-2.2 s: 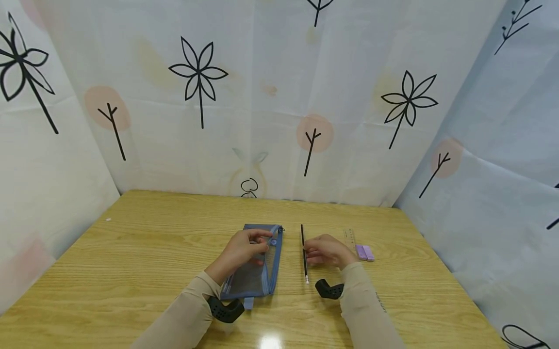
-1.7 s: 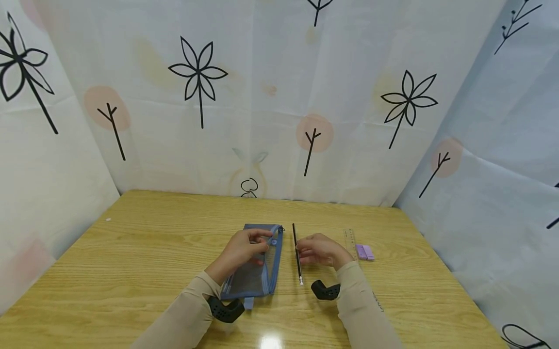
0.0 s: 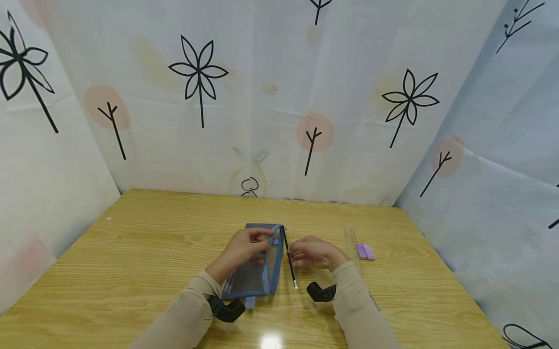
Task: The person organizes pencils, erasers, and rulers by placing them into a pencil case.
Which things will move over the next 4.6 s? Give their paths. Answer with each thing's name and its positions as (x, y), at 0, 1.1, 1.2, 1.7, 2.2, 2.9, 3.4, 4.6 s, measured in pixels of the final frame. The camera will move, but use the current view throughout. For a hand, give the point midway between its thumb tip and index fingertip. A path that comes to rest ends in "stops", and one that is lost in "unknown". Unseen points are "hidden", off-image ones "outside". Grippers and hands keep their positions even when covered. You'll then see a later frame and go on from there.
black pencil: (289, 257) (282, 259) (280, 259) (278, 261) hidden hidden hidden hidden
right hand: (287, 254) (279, 254) (278, 254) (275, 253) (271, 253) (269, 254) (270, 251) (346, 243)

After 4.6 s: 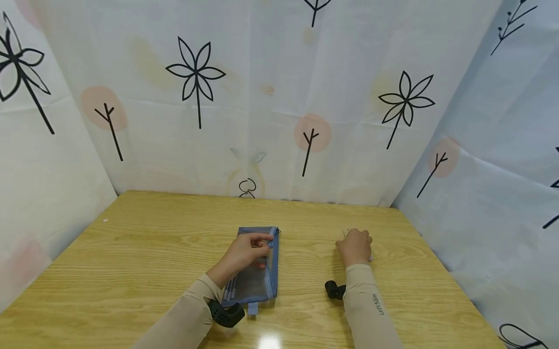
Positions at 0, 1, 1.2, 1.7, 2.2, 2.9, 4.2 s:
clear plastic ruler: hidden hidden hidden hidden hidden (336, 251) (312, 252)
right hand: (343, 244) (350, 248) (349, 248) (347, 249) (342, 251) (331, 246) (306, 247)

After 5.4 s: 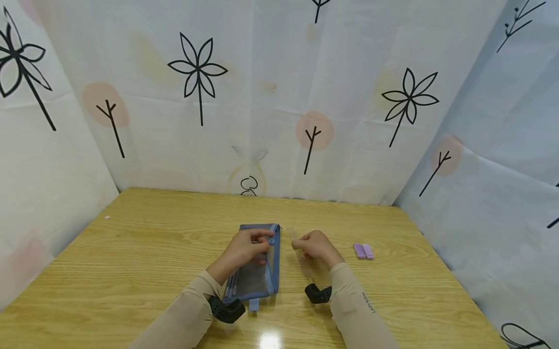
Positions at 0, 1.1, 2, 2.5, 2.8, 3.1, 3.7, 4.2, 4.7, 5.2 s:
clear plastic ruler: (294, 253) (285, 256) (279, 259) (280, 261) (280, 261) (279, 261) hidden hidden hidden hidden
right hand: (294, 251) (278, 250) (272, 252) (274, 258) (277, 261) (276, 263) (274, 267) (273, 269) (277, 254) (321, 233)

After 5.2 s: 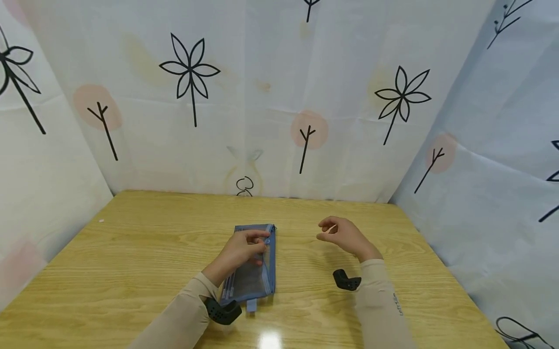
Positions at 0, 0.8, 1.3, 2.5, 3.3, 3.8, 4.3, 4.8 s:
purple eraser: (355, 248) (355, 248) (355, 247) (349, 239) (328, 240) (308, 244) (292, 247) (281, 252)
right hand: (317, 232) (352, 249) (351, 251) (347, 242) (324, 242) (304, 247) (288, 250) (278, 255)

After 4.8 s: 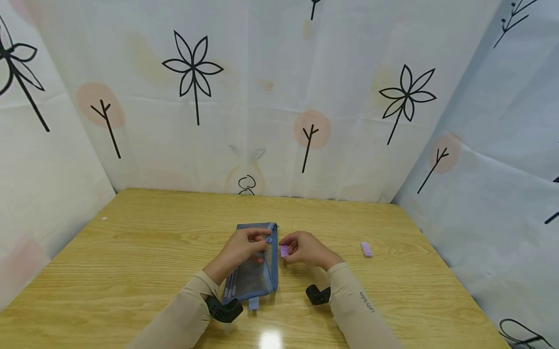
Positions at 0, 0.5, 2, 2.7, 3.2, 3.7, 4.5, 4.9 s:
purple eraser: (284, 251) (273, 257) hidden hidden (260, 274) stops
right hand: (280, 254) (270, 259) (266, 272) (266, 267) (300, 238) (346, 232) (361, 246) (362, 250)

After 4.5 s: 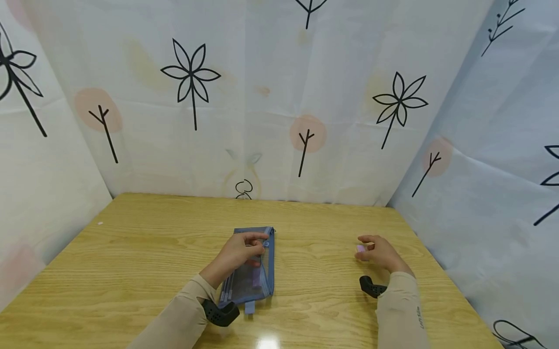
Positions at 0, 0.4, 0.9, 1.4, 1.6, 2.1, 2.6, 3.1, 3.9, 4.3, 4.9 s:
light purple eraser: (361, 250) (362, 250) (361, 250) (358, 249) (358, 248) (354, 246) (340, 235) (321, 231) (306, 237) (293, 241) (277, 249)
right hand: (357, 249) (358, 253) (359, 253) (357, 253) (357, 251) (352, 248) (337, 236) (319, 232) (302, 237) (290, 244) (276, 251)

